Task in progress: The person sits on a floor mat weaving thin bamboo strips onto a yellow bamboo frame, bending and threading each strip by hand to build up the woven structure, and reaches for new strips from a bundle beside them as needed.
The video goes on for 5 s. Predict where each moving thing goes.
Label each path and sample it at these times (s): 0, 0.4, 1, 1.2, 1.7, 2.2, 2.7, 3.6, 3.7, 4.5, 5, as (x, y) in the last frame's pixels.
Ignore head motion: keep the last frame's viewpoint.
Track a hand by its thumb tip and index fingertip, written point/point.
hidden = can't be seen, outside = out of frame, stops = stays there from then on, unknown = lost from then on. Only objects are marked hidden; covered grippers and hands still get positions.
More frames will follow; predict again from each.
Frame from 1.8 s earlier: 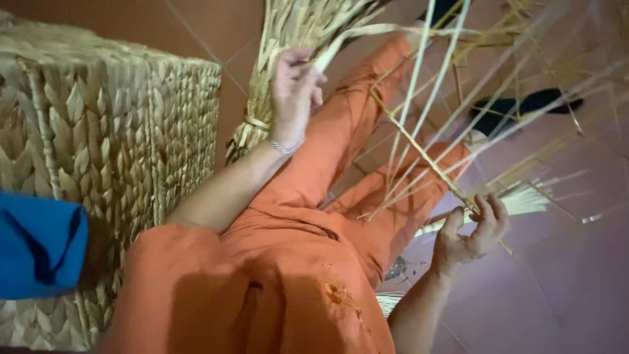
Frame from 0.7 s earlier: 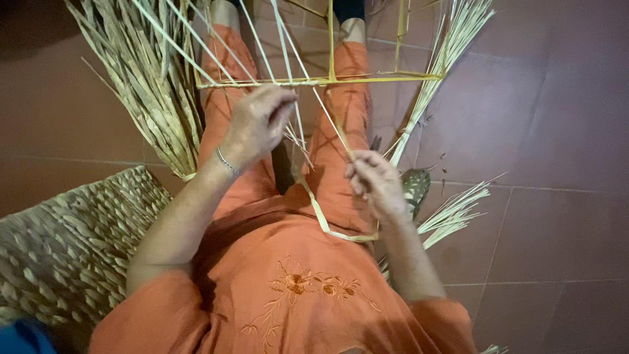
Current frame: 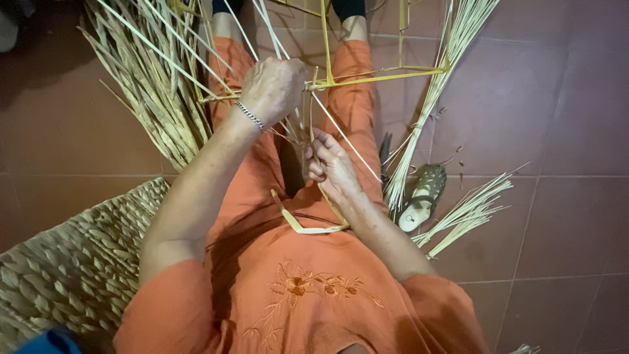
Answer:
flat dried fibre strip: (342, 222) (342, 222) (347, 206) (350, 193) (381, 105) (342, 5) (316, 5) (272, 5) (279, 3) (302, 20) (270, 28)
left hand: (297, 76)/(297, 79) (315, 79)/(312, 78) (299, 99)/(312, 85) (305, 93)/(314, 84) (313, 86)/(311, 82) (307, 91)/(307, 72) (302, 96)/(313, 78) (309, 90)/(315, 77) (305, 93)/(312, 74) (303, 97)/(308, 66) (305, 95)/(296, 72)
right hand: (317, 142)/(311, 133) (314, 143)/(308, 132) (305, 139)/(296, 134) (302, 126)/(294, 116) (395, 54)/(372, 73) outside unknown

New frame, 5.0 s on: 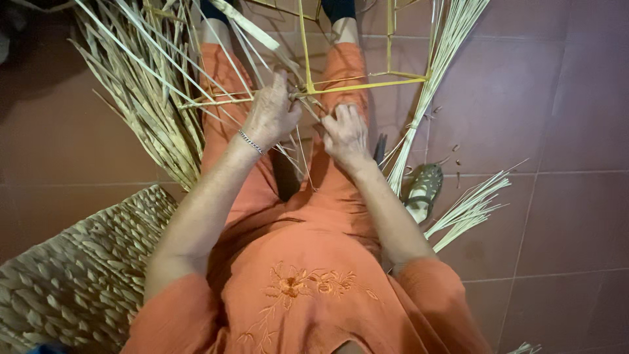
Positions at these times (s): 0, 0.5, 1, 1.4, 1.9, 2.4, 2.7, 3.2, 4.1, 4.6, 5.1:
flat dried fibre strip: (258, 34) (293, 70) (330, 178) (336, 111) (275, 62) (211, 10) (293, 48) (312, 106) (345, 50) (281, 30) (293, 84)
left hand: (296, 101)/(286, 78) (294, 97)/(288, 64) (296, 97)/(290, 88) (293, 101)/(295, 80) (291, 101)/(298, 86) (290, 99)/(297, 88) (297, 95)/(299, 71) (303, 95)/(297, 85) (293, 89)/(294, 74) (292, 94)/(295, 83) (293, 92)/(292, 74)
right hand: (323, 129)/(325, 124) (318, 141)/(321, 145) (326, 157)/(326, 149) (327, 117)/(324, 119) unknown

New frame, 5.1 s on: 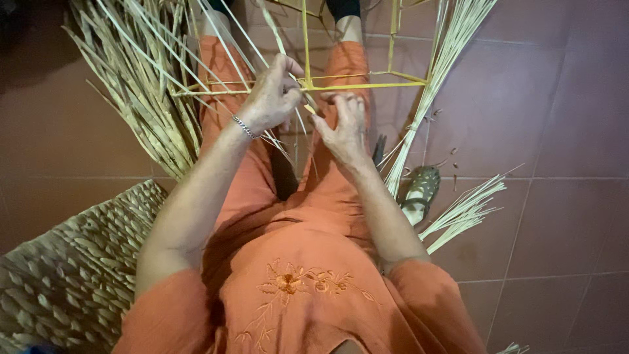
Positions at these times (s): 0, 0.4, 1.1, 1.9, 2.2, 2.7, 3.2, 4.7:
yellow rectangular frame with pale spokes: (307, 49) (305, 48) (305, 45) (304, 49) (304, 47) (305, 50) (307, 76) (321, 69)
flat dried fibre strip: (295, 84) (370, 93) (383, 61) (441, 51) (433, 30) (372, 112) (341, 134) (341, 134)
left hand: (295, 92)/(294, 74) (292, 91)/(299, 76) (298, 98)/(312, 85) (289, 98)/(314, 76) (296, 101)/(317, 81) (289, 96)/(300, 70) (304, 103)/(317, 96) (307, 101)/(318, 98)
right hand: (314, 118)/(324, 103) (358, 92)/(360, 96) (330, 77)/(340, 79) (365, 50)/(384, 47) (359, 42)/(364, 35) (327, 121)/(329, 114) (392, 145)/(392, 142) (399, 178)/(399, 180)

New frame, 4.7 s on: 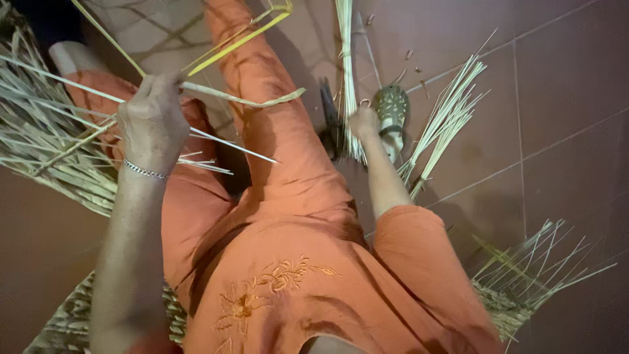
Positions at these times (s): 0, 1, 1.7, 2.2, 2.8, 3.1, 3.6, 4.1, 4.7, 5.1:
yellow rectangular frame with pale spokes: (157, 44) (138, 55) (138, 55) (138, 55) (144, 50) (148, 50) (134, 58) stops
flat dried fibre strip: (246, 101) (246, 101) (243, 94) (250, 106) (207, 35) (236, 59) (169, 41) (160, 29) (198, 107) (213, 89)
thin pale bamboo strip: hidden (518, 174) outside (160, 72) (175, 73) (173, 71) (169, 79) (171, 80) (169, 73) (166, 76)
left hand: (169, 89)/(179, 80) (228, 130)/(229, 118) (4, 134)/outside (140, 46)/(133, 31) (178, 70)/(163, 58) (186, 68)/(160, 50) (176, 69)/(165, 59) (177, 79)/(175, 70) (183, 81)/(179, 72) (176, 92)/(175, 65)
right hand: (348, 109)/(351, 110) (434, 190)/(439, 191) (248, 108)/(244, 98) (245, 119)/(246, 117) (201, 43)/(178, 43) outside (194, 89)/(188, 82) (188, 99)/(181, 95) (200, 106)/(194, 99) (204, 98)/(204, 98)

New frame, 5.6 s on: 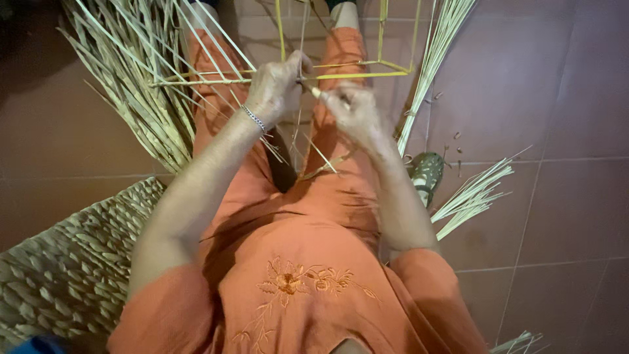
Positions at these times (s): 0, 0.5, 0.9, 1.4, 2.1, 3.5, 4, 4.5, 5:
flat dried fibre strip: (344, 123) (365, 52) (390, 10) (392, 17) (377, 58) (456, 70) (412, 106) (446, 98) (443, 101)
left hand: (299, 82)/(305, 66) (307, 78)/(306, 73) (305, 72)/(304, 71) (308, 71)/(304, 67) (302, 81)/(307, 74) (311, 83)/(309, 83) (306, 76)/(303, 80) (305, 76)/(302, 75) (323, 84)/(324, 62)
right hand: (329, 99)/(331, 104) (386, 50)/(358, 47) (330, 76)/(335, 71) (317, 71)/(333, 73) (317, 73)/(338, 68) (428, 79)/(429, 58) (388, 112)/(389, 106) (425, 104)/(420, 87) (419, 102)/(404, 97)

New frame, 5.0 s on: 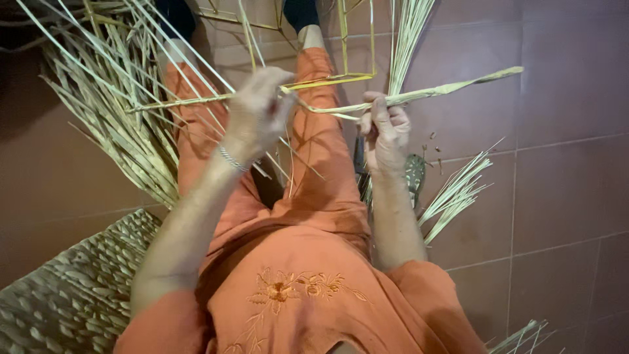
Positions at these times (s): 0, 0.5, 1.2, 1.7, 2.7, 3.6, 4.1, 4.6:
flat dried fibre strip: (403, 97) (313, 74) (190, 43) (393, 85) (317, 18) (342, 96) (348, 30) (335, 95)
left hand: (291, 94)/(288, 74) (281, 59)/(283, 60) (184, 31)/(200, 35) (299, 84)/(301, 60) (278, 91)/(286, 84) (275, 98)/(282, 74) (278, 93)/(290, 87) (276, 102)/(285, 88)
right hand: (381, 100)/(368, 98) (359, 121)/(355, 123) (383, 135)/(369, 135) (308, 93)/(309, 80) (292, 49)/(307, 45) (327, 97)/(339, 104) (310, 34)/(313, 27) (303, 106)/(306, 102)

